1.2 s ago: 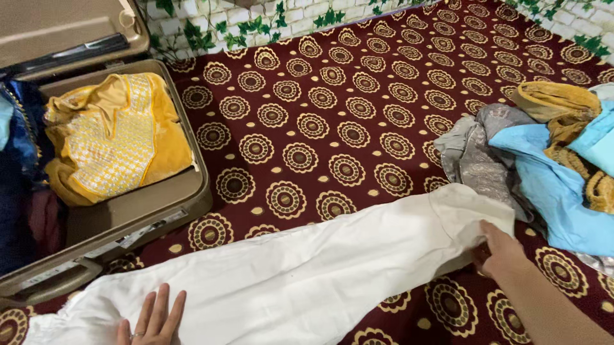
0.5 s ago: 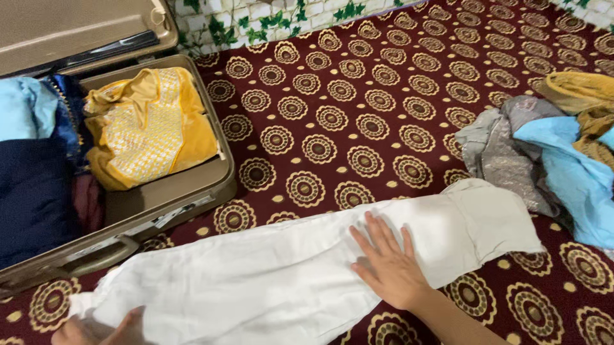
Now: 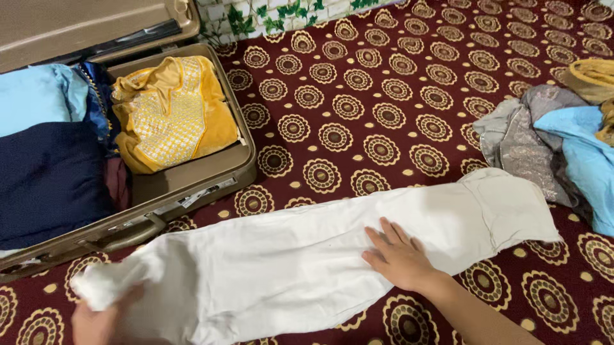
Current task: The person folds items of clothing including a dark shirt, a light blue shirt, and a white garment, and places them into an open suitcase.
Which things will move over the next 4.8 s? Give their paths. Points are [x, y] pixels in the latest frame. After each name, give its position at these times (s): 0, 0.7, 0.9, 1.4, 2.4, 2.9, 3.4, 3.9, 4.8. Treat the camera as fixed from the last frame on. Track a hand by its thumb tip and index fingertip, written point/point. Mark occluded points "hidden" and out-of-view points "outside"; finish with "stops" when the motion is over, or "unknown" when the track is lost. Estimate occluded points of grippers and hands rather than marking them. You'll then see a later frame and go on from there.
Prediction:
white trousers: [312, 261] [374, 245] [372, 245] [367, 245] [346, 254] [348, 255] [414, 235] [418, 237] [258, 224]
left hand: [134, 290]/[129, 274] [266, 282]/[255, 257] [258, 290]/[242, 258] [251, 270]/[244, 257] [239, 300]/[222, 290] [274, 294]/[259, 274] [410, 325]/[403, 281] [354, 313]/[348, 292] [181, 246]/[181, 243]
right hand: [366, 256]/[368, 227] [364, 232]/[378, 210] [331, 265]/[355, 231] [353, 270]/[365, 235] [430, 201]/[447, 175] [349, 254]/[362, 229] [416, 199]/[411, 201] [354, 284]/[375, 236] [239, 237]/[219, 231]

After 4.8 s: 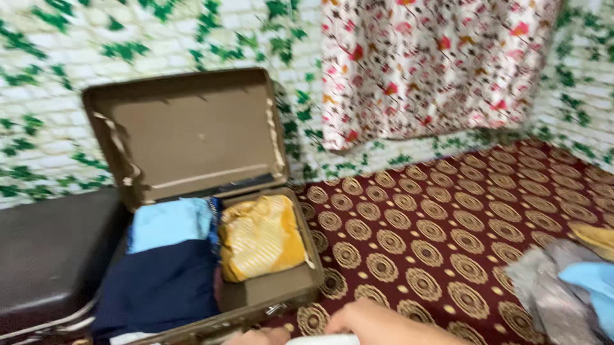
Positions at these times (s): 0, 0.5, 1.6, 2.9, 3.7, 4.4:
white trousers: [323, 340] [283, 281] [272, 230] [272, 230] hidden hidden
left hand: outside [224, 285]/[225, 281] [240, 289]/[236, 282] outside/[588, 289] [542, 338]/[506, 306] [560, 334]/[541, 300]
right hand: outside/[327, 339] [304, 266]/[298, 264] [300, 244]/[300, 246] outside outside outside

